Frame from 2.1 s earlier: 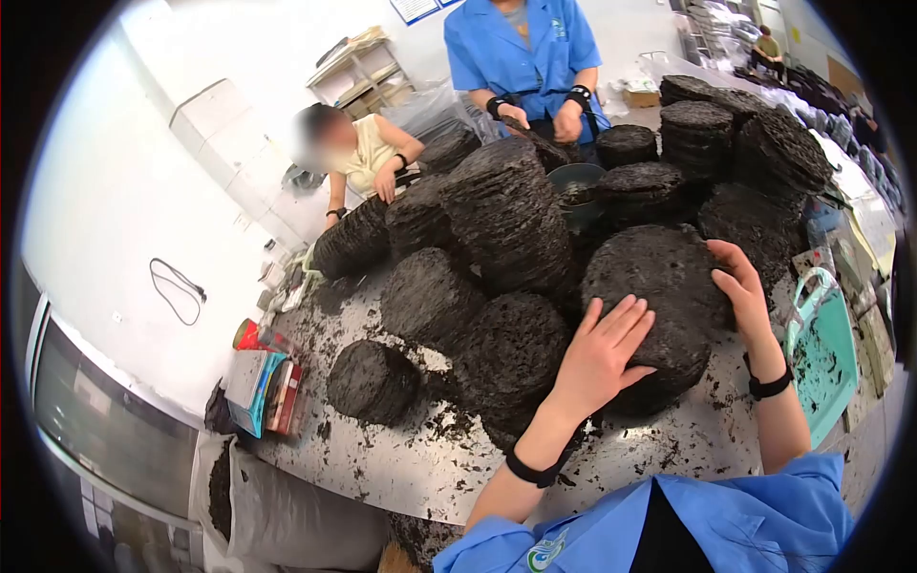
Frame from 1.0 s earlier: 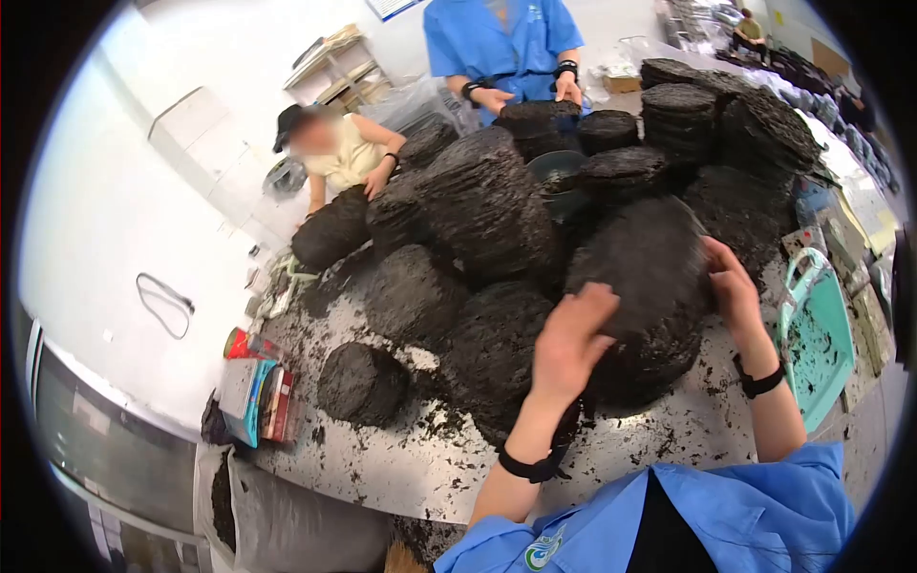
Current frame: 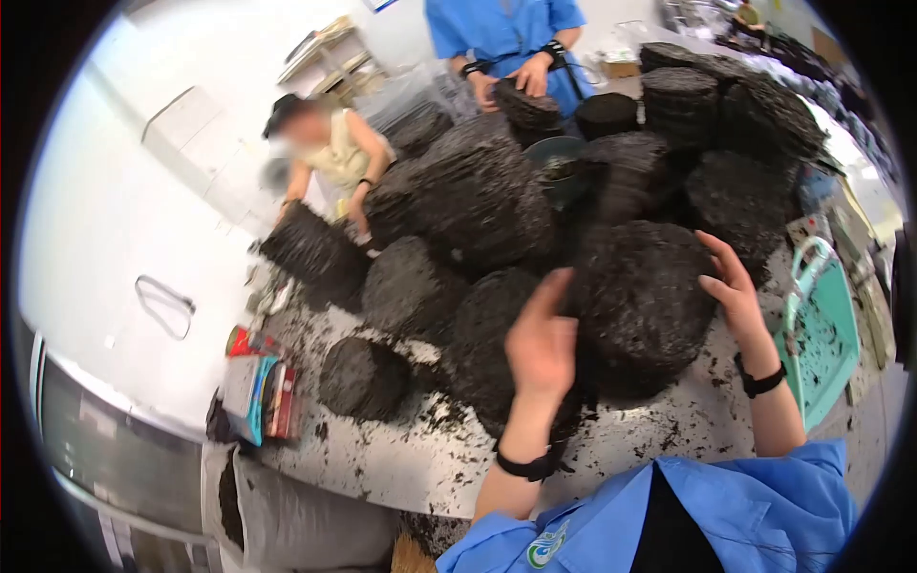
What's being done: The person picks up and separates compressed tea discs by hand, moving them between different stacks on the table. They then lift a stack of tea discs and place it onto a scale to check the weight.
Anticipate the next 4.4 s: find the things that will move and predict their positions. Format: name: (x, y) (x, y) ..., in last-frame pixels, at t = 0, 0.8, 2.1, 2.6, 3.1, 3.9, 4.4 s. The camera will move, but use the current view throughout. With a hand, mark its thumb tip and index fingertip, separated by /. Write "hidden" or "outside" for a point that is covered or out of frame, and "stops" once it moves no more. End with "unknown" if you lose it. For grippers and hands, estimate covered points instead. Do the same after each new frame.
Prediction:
dark round compressed tea disc: (645, 291) (649, 288) (499, 332) (496, 337) (496, 337) (524, 331) hidden
dark round compressed tea disc: hidden hidden (651, 288) (651, 288) (651, 288) (666, 277) (497, 257)
left hand: (564, 318)/(552, 288) (661, 361)/(650, 310) (550, 373)/(533, 335) (544, 389)/(531, 358) (546, 389)/(537, 359) (685, 343)/(675, 291) (432, 311)/(438, 294)
right hand: (706, 281)/(702, 236) (717, 274)/(708, 248) (689, 311)/(688, 286) (561, 348)/(558, 332) (565, 347)/(569, 340) (724, 288)/(723, 259) (715, 291)/(715, 260)

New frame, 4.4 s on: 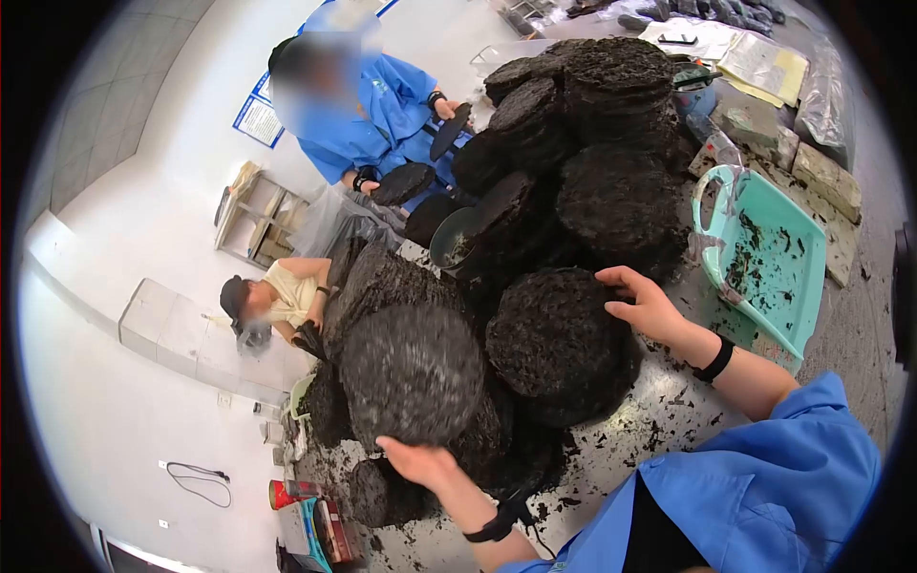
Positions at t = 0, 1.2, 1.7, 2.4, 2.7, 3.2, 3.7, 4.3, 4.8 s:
dark round compressed tea disc: (411, 374) (440, 418) (440, 418) (440, 418) (440, 418) (440, 418) hidden hidden hidden
dark round compressed tea disc: (549, 331) (553, 332) (555, 335) (563, 337) (566, 345) (528, 312) (427, 423) stops
dark round compressed tea disc: hidden hidden hidden hidden hidden (552, 367) (552, 367) (555, 365) (535, 377)
left hand: (377, 438)/(384, 419) (546, 405)/(512, 371) (559, 408)/(516, 383) (601, 396)/(579, 358) (599, 406)/(582, 367) (532, 385)/(502, 358) (406, 478)/(376, 474) (533, 384)/(504, 373) (555, 392)/(523, 378)
right hand: (610, 306)/(599, 276) (584, 360)/(583, 348) (567, 387)/(569, 382) (633, 319)/(632, 312) (546, 298)/(543, 292) (626, 303)/(620, 294) (616, 313)/(615, 290) (631, 322)/(624, 293) (555, 391)/(549, 383)

